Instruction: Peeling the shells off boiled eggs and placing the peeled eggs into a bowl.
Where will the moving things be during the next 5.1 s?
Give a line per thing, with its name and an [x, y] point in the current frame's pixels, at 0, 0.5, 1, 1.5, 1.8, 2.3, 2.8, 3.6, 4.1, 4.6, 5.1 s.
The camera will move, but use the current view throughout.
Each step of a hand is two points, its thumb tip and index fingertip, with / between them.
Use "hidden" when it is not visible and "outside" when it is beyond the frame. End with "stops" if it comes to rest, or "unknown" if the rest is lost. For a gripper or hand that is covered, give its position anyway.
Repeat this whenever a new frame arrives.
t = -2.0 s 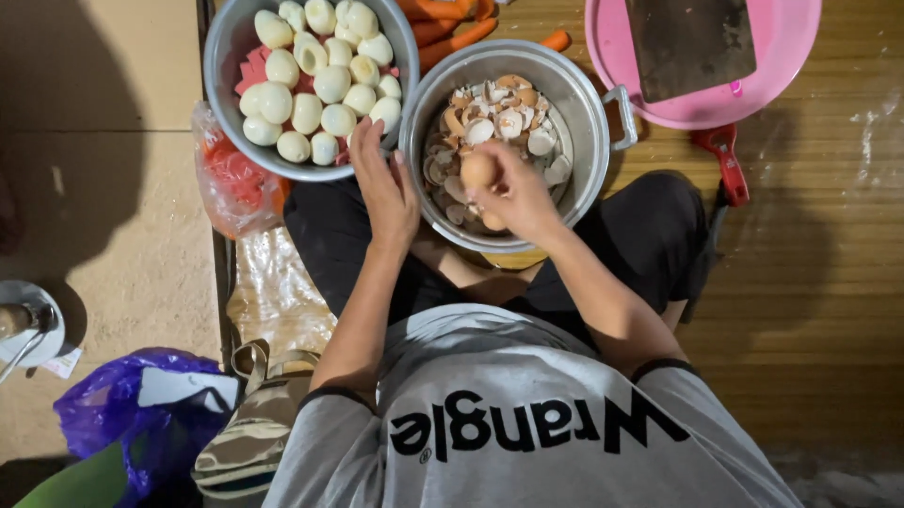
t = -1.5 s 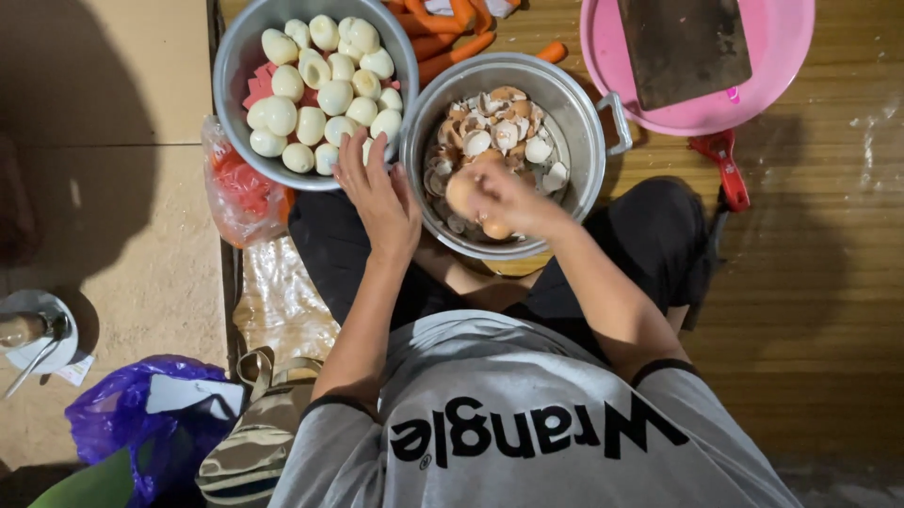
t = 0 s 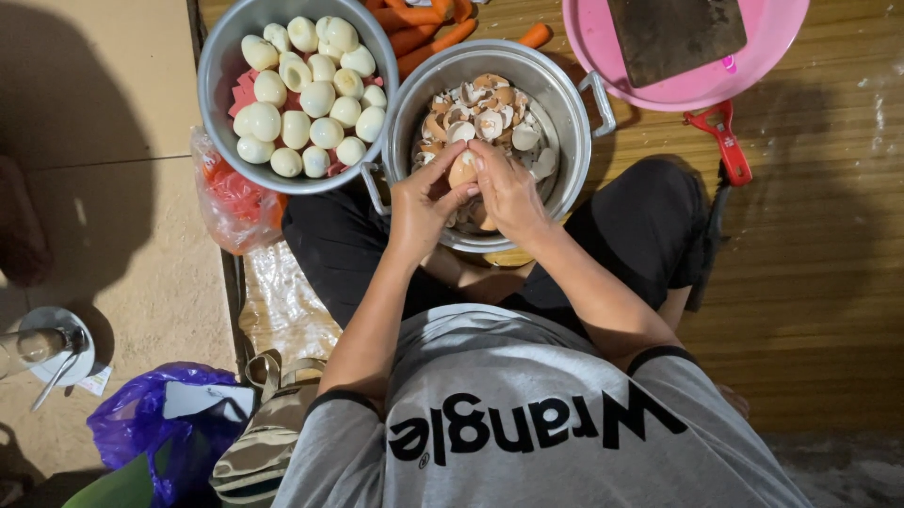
left hand: [480, 189]/[463, 143] [459, 178]/[440, 134] [487, 188]/[468, 137] [479, 182]/[458, 133] [490, 185]/[470, 137] [474, 177]/[445, 119] [484, 180]/[453, 132] [493, 195]/[475, 141] [464, 196]/[462, 144] [455, 184]/[456, 132] [480, 185]/[454, 113]
right hand: [476, 165]/[466, 143] [494, 156]/[484, 130] [469, 164]/[468, 138] [473, 164]/[465, 138] [483, 163]/[475, 138] [498, 147]/[485, 135] [480, 156]/[477, 132] [482, 164]/[473, 141] [503, 142]/[477, 135] [504, 150]/[503, 129] [475, 164]/[469, 141]

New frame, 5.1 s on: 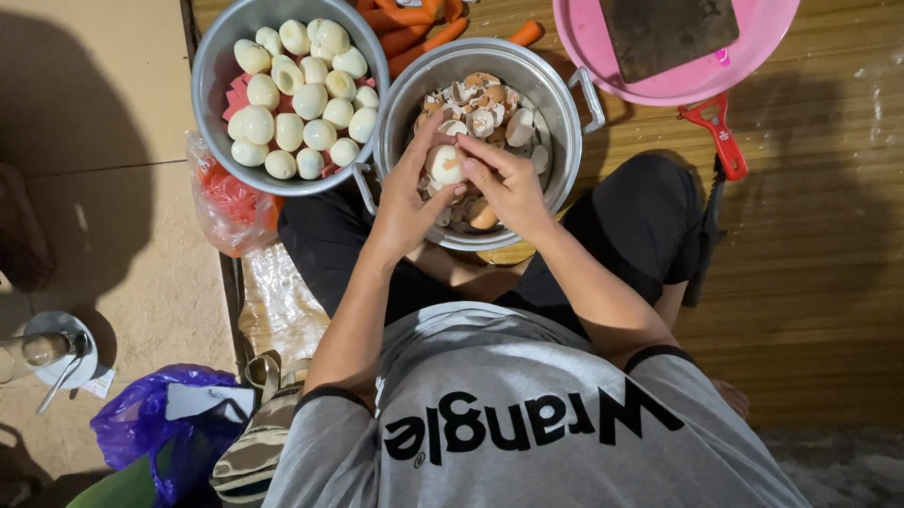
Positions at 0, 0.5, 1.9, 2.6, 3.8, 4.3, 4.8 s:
boiled egg: [448, 165] [448, 170] [444, 191] [444, 188] [444, 166] [450, 176] [443, 180]
left hand: [465, 183]/[437, 111] [468, 182]/[454, 140] [460, 201]/[453, 173] [459, 198]/[447, 145] [463, 181]/[440, 132] [465, 190]/[452, 154] [461, 192]/[450, 154]
right hand: [462, 162]/[455, 139] [464, 163]/[455, 148] [459, 177]/[455, 173] [467, 166]/[455, 151] [465, 170]/[456, 148] [475, 159]/[464, 153] [459, 178]/[446, 164]

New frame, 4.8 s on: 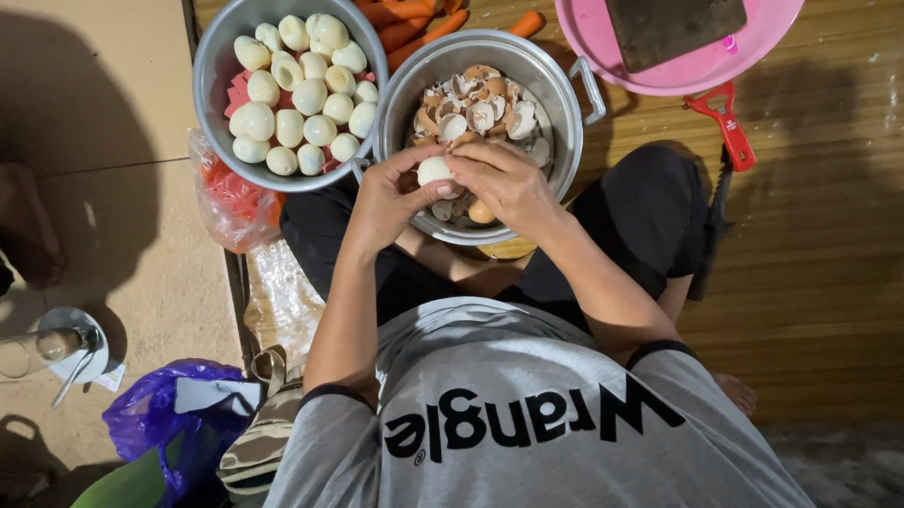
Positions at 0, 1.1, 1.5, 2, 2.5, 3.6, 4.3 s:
right hand: [454, 172]/[441, 157] [456, 178]/[446, 150] [461, 176]/[446, 157] [477, 164]/[467, 144] [461, 177]/[452, 152] [465, 171]/[456, 149] [470, 166]/[459, 149]

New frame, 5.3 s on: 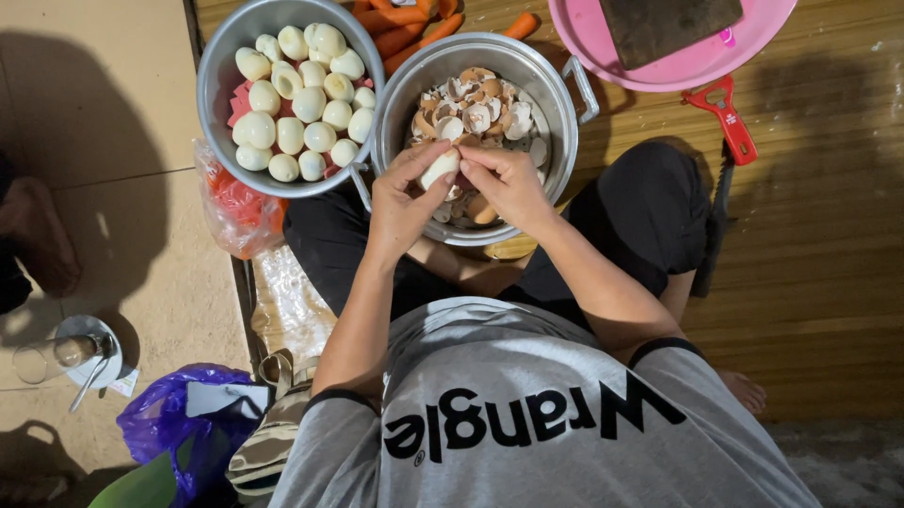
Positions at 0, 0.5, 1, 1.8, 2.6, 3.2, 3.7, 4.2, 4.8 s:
left hand: [456, 176]/[447, 141] [462, 179]/[453, 145] [425, 159]/[434, 142] [455, 179]/[437, 138] [457, 175]/[443, 140] [437, 162]/[450, 151] [452, 172]/[442, 144] [451, 171]/[442, 145] [433, 163]/[447, 153]
right hand: [459, 164]/[451, 147] [465, 163]/[454, 151] [480, 154]/[464, 142] [455, 168]/[449, 148] [460, 166]/[454, 153] [463, 160]/[451, 147] [459, 169]/[449, 147] [461, 167]/[452, 151] [478, 152]/[461, 144]

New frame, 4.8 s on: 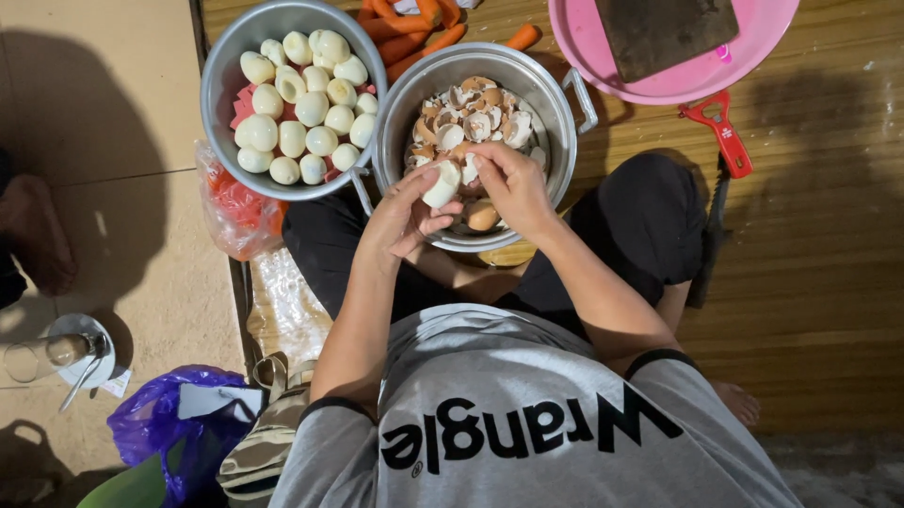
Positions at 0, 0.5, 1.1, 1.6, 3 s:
boiled egg: [441, 183] [443, 180] [444, 218] [440, 214] [453, 202]
left hand: [433, 169]/[448, 160] [468, 189]/[441, 135] [458, 228]/[442, 175] [455, 228]/[436, 173] [432, 180]/[442, 161]
right hand: [478, 159]/[462, 151] [480, 157]/[481, 157] [464, 210]/[460, 203] [484, 187]/[477, 180] [475, 202]/[466, 177]

